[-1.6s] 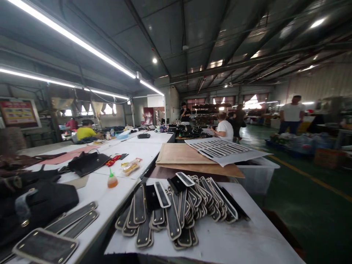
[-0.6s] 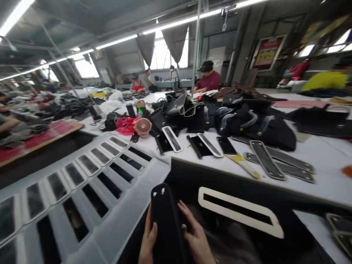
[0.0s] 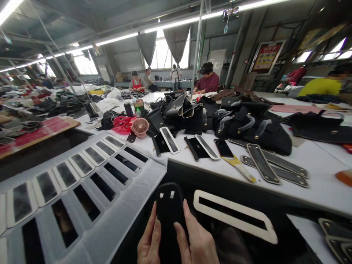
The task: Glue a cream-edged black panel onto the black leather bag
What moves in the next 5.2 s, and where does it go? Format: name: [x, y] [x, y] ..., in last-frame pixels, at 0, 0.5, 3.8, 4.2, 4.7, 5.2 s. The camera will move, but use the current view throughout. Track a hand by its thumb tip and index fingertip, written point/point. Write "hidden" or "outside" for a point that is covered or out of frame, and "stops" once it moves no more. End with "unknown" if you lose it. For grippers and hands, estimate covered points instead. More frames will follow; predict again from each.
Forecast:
black leather bag with studded base: [169, 220] [175, 223] [176, 216] [181, 227] [183, 223] [185, 235]
left hand: [156, 219]/[155, 205] [165, 217]/[159, 208] [168, 231]/[163, 212] [174, 235]/[174, 223] [171, 232]/[169, 213] [164, 215]/[180, 209]
right hand: [178, 226]/[181, 200] [184, 216]/[178, 223] [179, 226]/[183, 204] [189, 231]/[188, 216] [194, 231]/[190, 215] [194, 237]/[197, 207]

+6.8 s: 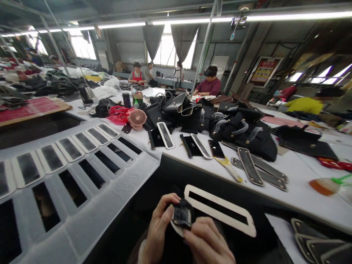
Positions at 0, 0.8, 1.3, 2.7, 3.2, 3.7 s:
black leather bag with studded base: [182, 218] [178, 220] [173, 227] [169, 222] [169, 223] [164, 220]
left hand: [170, 206]/[177, 206] [178, 209]/[176, 203] [160, 192]/[173, 195] [173, 209]/[173, 193] [169, 209]/[168, 193] [164, 207]/[162, 192]
right hand: [190, 235]/[183, 228] [184, 230]/[174, 229] unknown

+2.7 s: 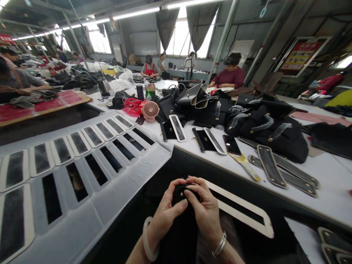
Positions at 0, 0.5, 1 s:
left hand: [186, 198]/[186, 183] [182, 198]/[181, 183] [178, 195]/[174, 181]
right hand: [187, 190]/[184, 191] [195, 190]/[194, 185] [182, 202]/[185, 207]

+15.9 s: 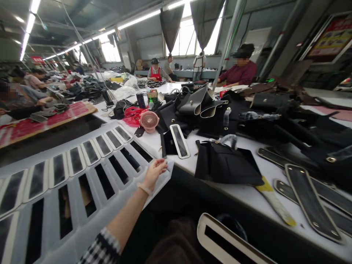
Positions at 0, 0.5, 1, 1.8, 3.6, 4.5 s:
black leather bag with cream-rimmed open base: [234, 244] [234, 244] [234, 244] [234, 244] hidden outside
cream-edged black panel with black flap: [177, 142] [187, 149] [212, 170] outside [249, 245] [233, 251]

